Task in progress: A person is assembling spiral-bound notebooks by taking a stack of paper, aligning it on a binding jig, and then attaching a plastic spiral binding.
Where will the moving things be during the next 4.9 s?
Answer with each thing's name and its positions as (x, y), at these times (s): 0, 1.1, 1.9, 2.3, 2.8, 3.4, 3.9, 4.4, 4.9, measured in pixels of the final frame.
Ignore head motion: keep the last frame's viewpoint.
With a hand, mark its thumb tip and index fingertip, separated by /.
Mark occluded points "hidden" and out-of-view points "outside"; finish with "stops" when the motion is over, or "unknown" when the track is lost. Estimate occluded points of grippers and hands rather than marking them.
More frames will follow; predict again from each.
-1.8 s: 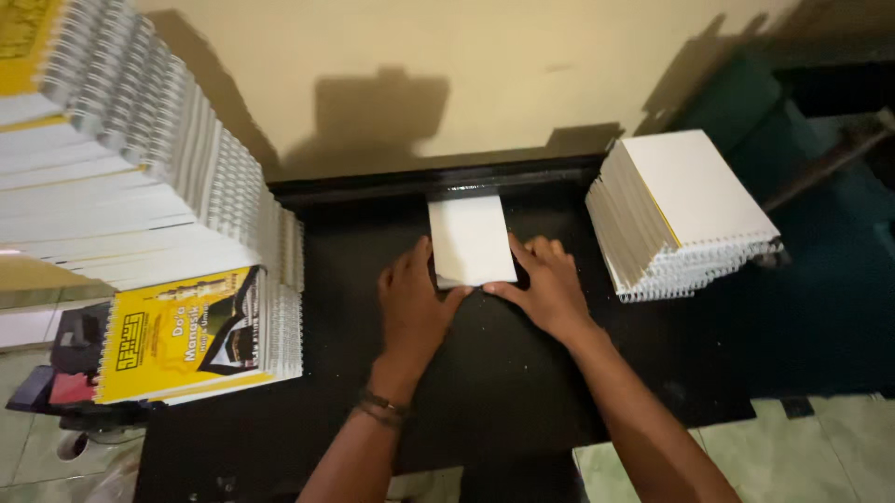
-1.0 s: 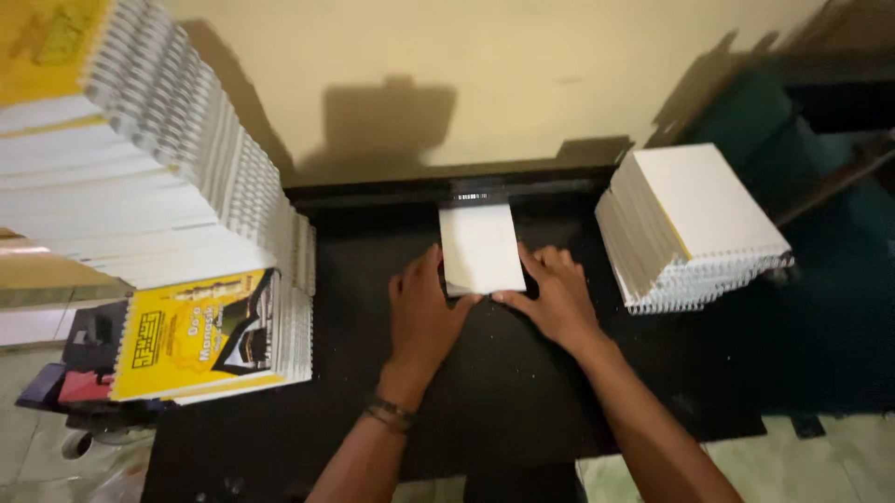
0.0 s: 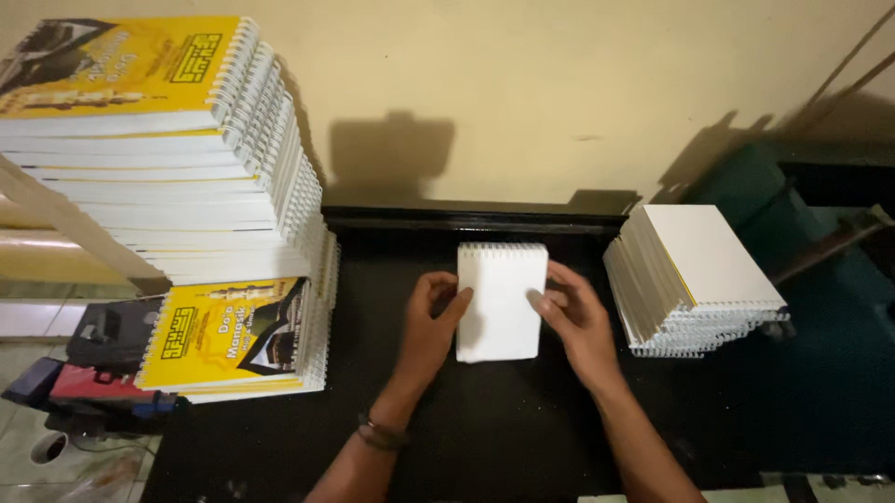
spiral notebook with yellow cover: (501, 302) (505, 279) (469, 273) (494, 301) (496, 306) (488, 306) (498, 304) (502, 317) (394, 480)
left hand: (469, 289)/(458, 281) (501, 326)/(498, 290) (441, 292)/(435, 272) (475, 312)/(422, 255) (466, 308)/(459, 280) (467, 309)/(456, 281) (465, 313)/(461, 291) (447, 333)/(454, 294) (393, 417)/(412, 390)
right hand: (531, 297)/(545, 262) (523, 329)/(527, 277) (567, 288)/(569, 266) (524, 328)/(521, 298) (545, 309)/(544, 297) (527, 320)/(531, 298) (540, 304)/(543, 293) (580, 306)/(568, 277) (447, 441)/(419, 414)

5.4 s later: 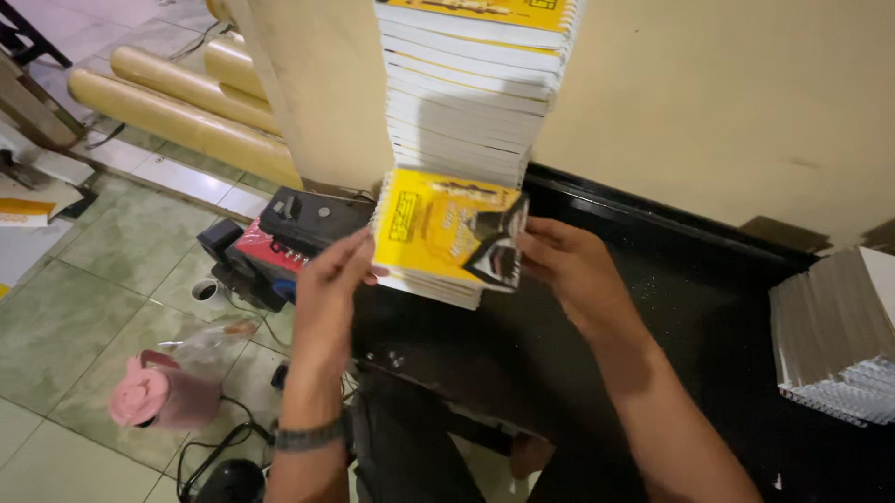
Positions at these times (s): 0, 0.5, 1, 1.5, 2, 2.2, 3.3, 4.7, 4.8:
spiral notebook with yellow cover: (447, 231) (431, 229) stops
spiral notebook with yellow cover: (882, 291) (882, 291) hidden hidden hidden hidden outside (703, 396) (699, 404)
left hand: (368, 239)/(371, 228) (352, 229)/(359, 219) (361, 257)/(351, 235) (365, 251)/(355, 233) (363, 200)/(385, 200) (343, 198)/(386, 194) (592, 372)/(600, 356) (676, 384)/(676, 371) (686, 390)/(690, 378)
right hand: (507, 234)/(506, 217) (480, 227)/(499, 212) (483, 230)/(493, 220) (484, 233)/(495, 221) (493, 201)/(509, 195) (498, 217)/(512, 213) outside (742, 409)/(718, 377) (730, 411)/(721, 377)

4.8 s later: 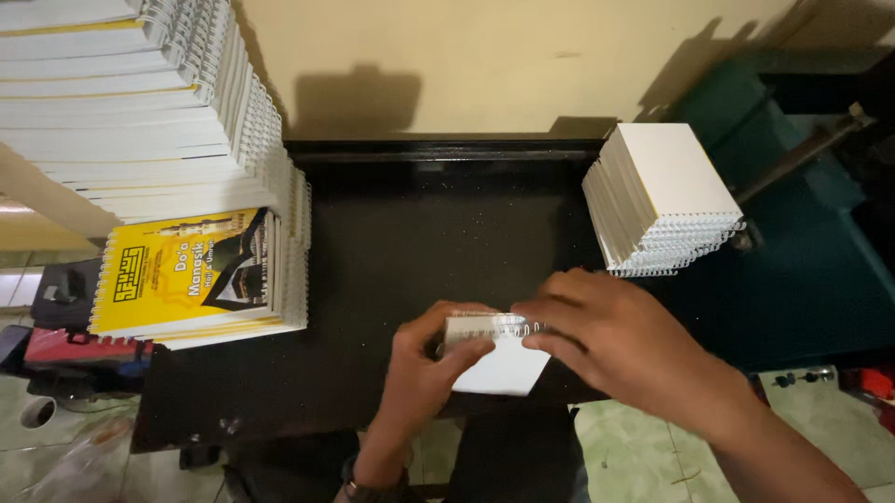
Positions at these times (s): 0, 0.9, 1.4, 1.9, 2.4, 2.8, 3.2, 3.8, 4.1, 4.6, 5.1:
spiral notebook with yellow cover: (496, 352) (499, 338) (501, 333) (487, 283) (479, 282) (479, 259) (477, 209) stops
left hand: (491, 338)/(495, 321) (517, 360)/(519, 315) (496, 342)/(480, 282) (441, 304)/(417, 265) (453, 313)/(415, 276) (467, 315)/(432, 254) (472, 253)/(435, 196) (473, 249)/(439, 200) stops
right hand: (529, 343)/(514, 313) (548, 331)/(529, 316) (538, 329)/(522, 294) (513, 228)/(514, 211) (517, 292)/(525, 283) (488, 318)/(518, 262) (486, 253)/(514, 207) stops

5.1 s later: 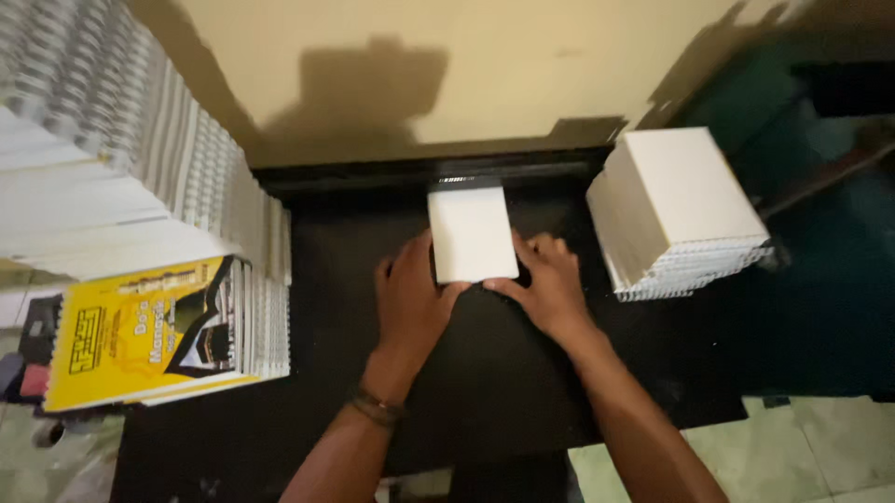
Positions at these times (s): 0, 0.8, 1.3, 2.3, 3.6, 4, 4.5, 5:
spiral notebook with yellow cover: (471, 235) (473, 234) (475, 234) (475, 292) (436, 234) (476, 263) (463, 267) (467, 269)
left hand: (467, 280)/(431, 230) (467, 284)/(428, 233) (469, 284)/(428, 232) (442, 278)/(442, 263) (403, 259)/(394, 229) (429, 281)/(408, 222) (437, 276)/(425, 264) (436, 281)/(421, 255)
right hand: (488, 282)/(507, 229) (490, 285)/(508, 230) (492, 282)/(510, 230) (505, 292)/(509, 264) (573, 234)/(572, 222) (515, 278)/(518, 245) (515, 269)/(517, 253) (519, 270)/(518, 256)

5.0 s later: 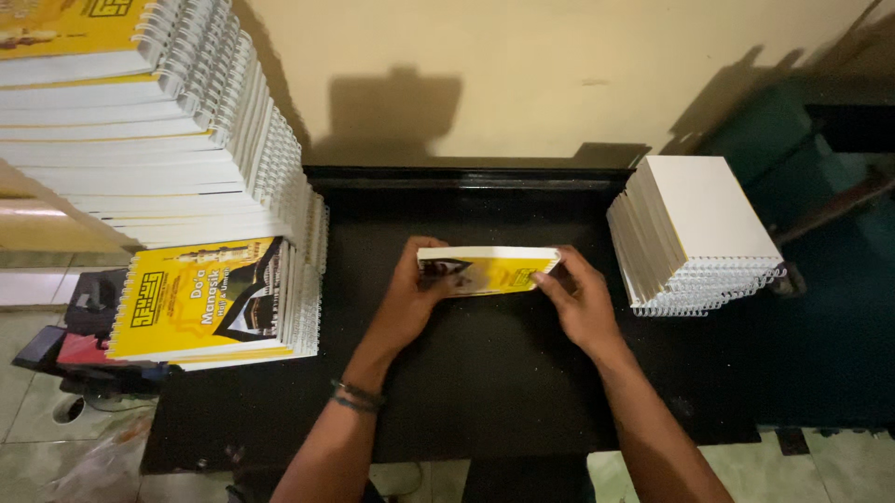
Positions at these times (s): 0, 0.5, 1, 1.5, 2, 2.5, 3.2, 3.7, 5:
spiral notebook with yellow cover: (488, 271) (495, 265) (432, 390) (304, 352) (160, 296) (180, 291) stops
spiral notebook with white outer page: (710, 208) (710, 208) (710, 208) (710, 208) (710, 208) (710, 208) (710, 208) (710, 208) (751, 205)
left hand: (458, 279)/(446, 253) (449, 289)/(438, 241) (445, 327)/(431, 300) (235, 426)/(230, 379) (75, 299)/(64, 288) (100, 311)/(98, 297) (100, 311)/(104, 303) (109, 417)/(110, 413) (417, 381)/(424, 355)
right hand: (537, 276)/(537, 263) (526, 279)/(528, 263) (477, 356)/(460, 301) (394, 322)/(387, 281) (225, 287)/(261, 249) (244, 286)/(275, 250) (245, 293)/(276, 265) (415, 364)/(405, 336) (818, 229)/(808, 229)

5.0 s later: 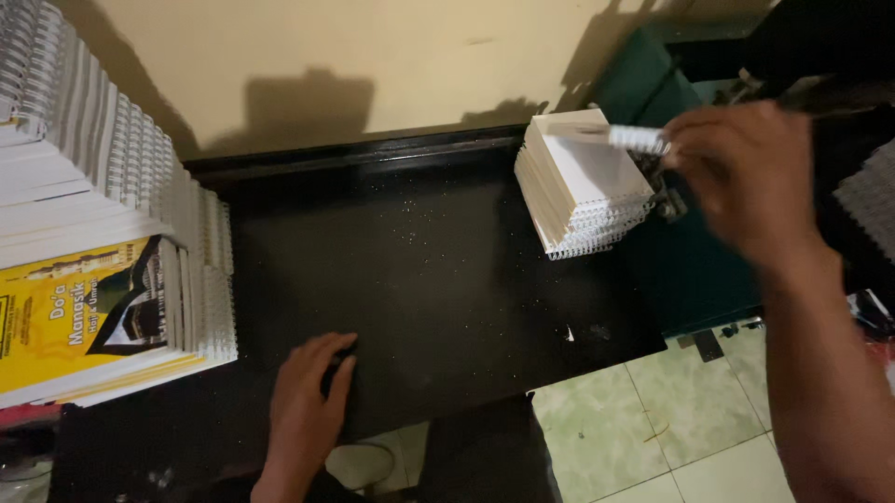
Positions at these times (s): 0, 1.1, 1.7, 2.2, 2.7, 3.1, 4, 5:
spiral notebook with white outer page: (622, 138) (414, 350) (425, 376) (421, 350) (423, 349) (429, 317) (402, 289) (391, 271)
left hand: (350, 363)/(355, 337) (416, 343)/(417, 314) (442, 341)/(435, 280) (439, 343)/(425, 278) (412, 336)/(426, 316) (411, 347)/(409, 323) (402, 348)/(340, 295) (391, 329)/(335, 284)
right hand: (677, 151)/(668, 151) (475, 339)/(449, 302) (466, 320)/(443, 304) (459, 339)/(438, 302) (455, 344)/(442, 312) (442, 294)/(433, 259) (448, 306)/(464, 274) (422, 349)/(450, 274)

